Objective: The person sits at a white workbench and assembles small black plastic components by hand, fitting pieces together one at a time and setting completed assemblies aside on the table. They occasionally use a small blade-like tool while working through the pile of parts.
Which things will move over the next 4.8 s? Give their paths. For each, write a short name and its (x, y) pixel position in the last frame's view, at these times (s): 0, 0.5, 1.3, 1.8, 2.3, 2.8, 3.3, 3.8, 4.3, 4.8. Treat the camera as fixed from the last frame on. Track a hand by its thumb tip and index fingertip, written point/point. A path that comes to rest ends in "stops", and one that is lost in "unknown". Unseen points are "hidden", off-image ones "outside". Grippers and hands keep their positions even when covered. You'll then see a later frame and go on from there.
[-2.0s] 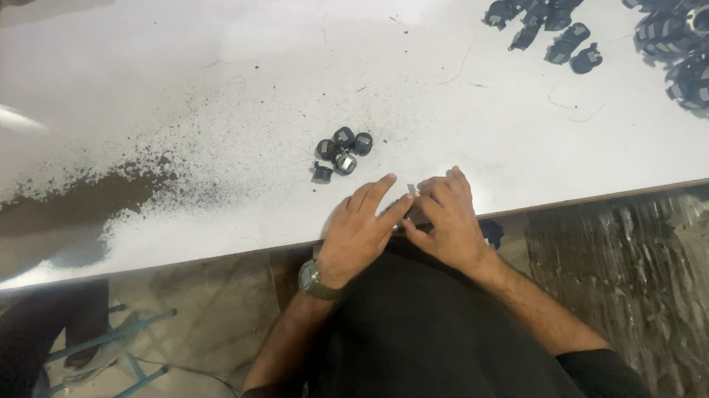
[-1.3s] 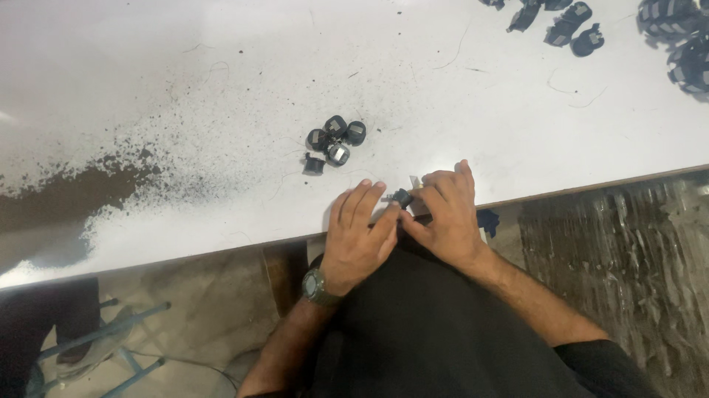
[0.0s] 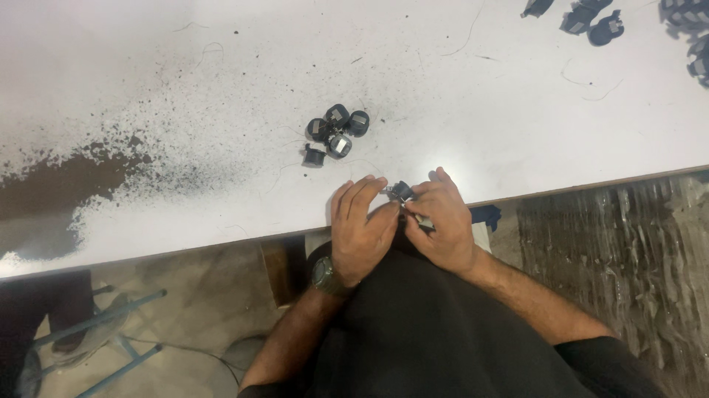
small utility blade: (418, 219) (413, 220) (428, 182) (412, 171) (415, 170) (413, 171) (416, 170) (417, 171) (417, 209) (420, 216)
left hand: (395, 208)/(394, 203) (388, 206)/(388, 199) (376, 203)/(391, 169) (387, 196)/(386, 186) (384, 198)/(383, 188) (384, 185)/(381, 178) (398, 190)/(394, 182) (381, 189)/(381, 185) (386, 195)/(385, 186) (389, 195)/(387, 192)
right hand: (408, 214)/(410, 206) (404, 221)/(408, 219) (429, 194)/(417, 187) (403, 207)/(408, 184) (404, 201)/(408, 182) (404, 205)/(409, 183) (404, 200)/(412, 182) (405, 202)/(411, 185) (409, 211)/(415, 196) (411, 212)/(410, 202)

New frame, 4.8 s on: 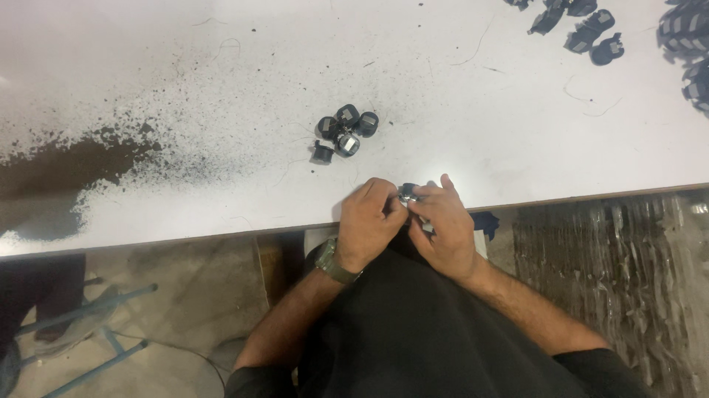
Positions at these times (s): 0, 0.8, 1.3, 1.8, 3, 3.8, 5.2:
small utility blade: (422, 220) (426, 176) (403, 172) (438, 177) (416, 224) (413, 226) (417, 181)
small black plastic bobbin: (409, 193) (471, 129) stops
small black plastic bobbin: (348, 145) (371, 183) (386, 193) (394, 196) (398, 197) (396, 199) (404, 200)
left hand: (394, 198)/(391, 194) (365, 195)/(368, 175) (373, 214)/(380, 178) (386, 207)/(397, 182) (386, 213)/(385, 206) (387, 209)/(386, 206) (383, 207)/(384, 202)
right hand: (413, 216)/(413, 205) (426, 199)/(417, 188) (397, 207)/(401, 185) (425, 215)/(428, 191) (409, 221)/(410, 212) (406, 222)/(407, 219) (406, 214)/(412, 193)

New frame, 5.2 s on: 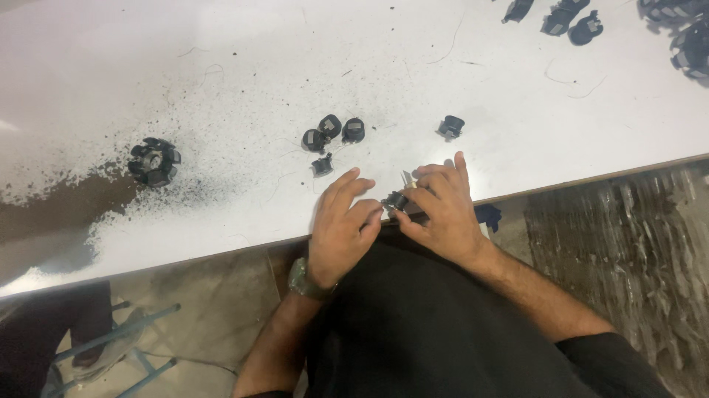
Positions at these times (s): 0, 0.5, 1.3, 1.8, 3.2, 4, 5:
small utility blade: (408, 181) (409, 180) (416, 222) (402, 183) (426, 178) (420, 223) (422, 200)
small black plastic bobbin: (395, 201) (395, 201) (400, 200) (433, 127) stops
small black plastic bobbin: (321, 166) (321, 166) (321, 166) (345, 177) (398, 197) stops
left hand: (376, 211)/(376, 206) (377, 207)/(375, 199) (393, 211)/(386, 209) (354, 187)/(335, 171) (392, 212)/(389, 203) (395, 211)/(394, 205) (385, 210)/(380, 184)
right hand: (400, 215)/(404, 194) (401, 215)/(403, 195) (408, 218)/(404, 209) (401, 210)/(395, 195) (409, 214)/(417, 190) (411, 221)/(411, 212) (423, 211)/(409, 204)

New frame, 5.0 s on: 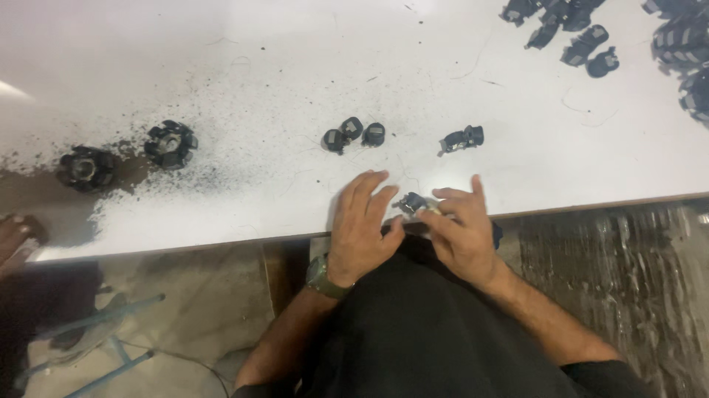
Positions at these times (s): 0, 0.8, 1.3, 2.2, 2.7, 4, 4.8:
small utility blade: (433, 210) (431, 182) (428, 169) (429, 193) (427, 197) (467, 175) (427, 188)
small black plastic bobbin: (412, 203) (412, 203) (419, 192) (412, 209) (410, 212) (466, 156) (466, 156)
small black plastic bobbin: (373, 135) (373, 135) (373, 135) (373, 135) (373, 135) (374, 135) (406, 200)
left hand: (396, 216)/(394, 191) (397, 207)/(399, 199) (408, 198)/(408, 187) (396, 215)/(396, 205) (397, 209)/(396, 204) (392, 147)/(376, 130) (397, 213)/(405, 185)
right hand: (432, 221)/(420, 212) (421, 213)/(425, 194) (421, 198)/(428, 176) (412, 220)/(424, 205) (411, 225)/(419, 207) (467, 188)/(462, 183) (412, 216)/(421, 197)

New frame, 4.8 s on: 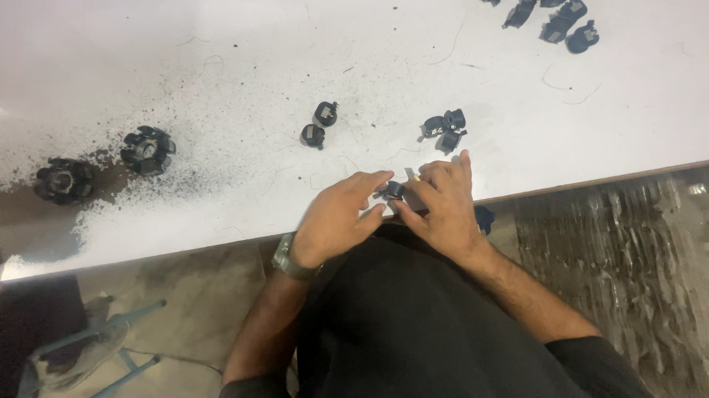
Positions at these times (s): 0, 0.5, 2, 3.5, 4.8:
small utility blade: (412, 176) (411, 173) (414, 220) (417, 169) (408, 178)
left hand: (382, 204)/(389, 174) (388, 207)/(393, 191) (387, 205)/(387, 198) (376, 199)/(370, 172) (379, 198)/(373, 197)
right hand: (399, 205)/(407, 186) (401, 205)/(407, 183) (405, 215)/(406, 207) (407, 206)/(410, 182) (399, 211)/(401, 190)

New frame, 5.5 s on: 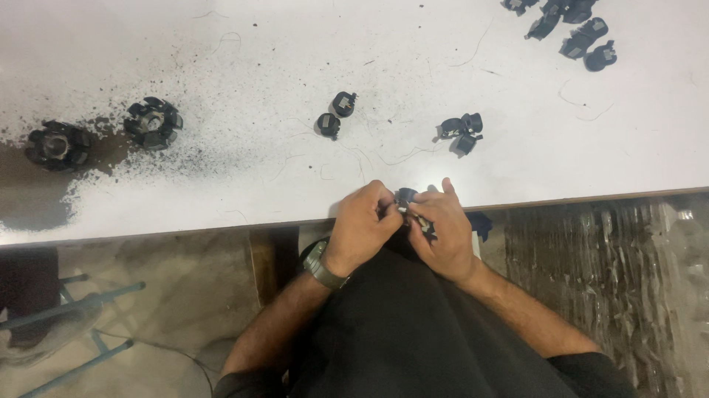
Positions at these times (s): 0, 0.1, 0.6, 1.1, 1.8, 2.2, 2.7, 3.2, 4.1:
small utility blade: (421, 222) (422, 222) (458, 168) (407, 179) (413, 180) (415, 177) (419, 222) (416, 220) (409, 212)
small black plastic bobbin: (405, 198) (406, 198) (459, 145) stops
small black plastic bobbin: (328, 125) (328, 125) (325, 123) (389, 200) (400, 197) stops
left hand: (393, 206)/(386, 207) (393, 205)/(385, 206) (337, 124)/(318, 113) (384, 191)/(383, 187) (389, 208)/(380, 204) (387, 219)/(376, 198) (391, 210)/(390, 201) (395, 207)/(393, 203) (386, 208)/(384, 199)
right hand: (413, 218)/(415, 206) (414, 218)/(415, 206) (461, 178)/(457, 174) (395, 215)/(400, 191) (397, 211)/(409, 192) (396, 210)/(412, 188) (410, 215)/(412, 207) (407, 218)/(408, 210) (406, 214)/(403, 208)

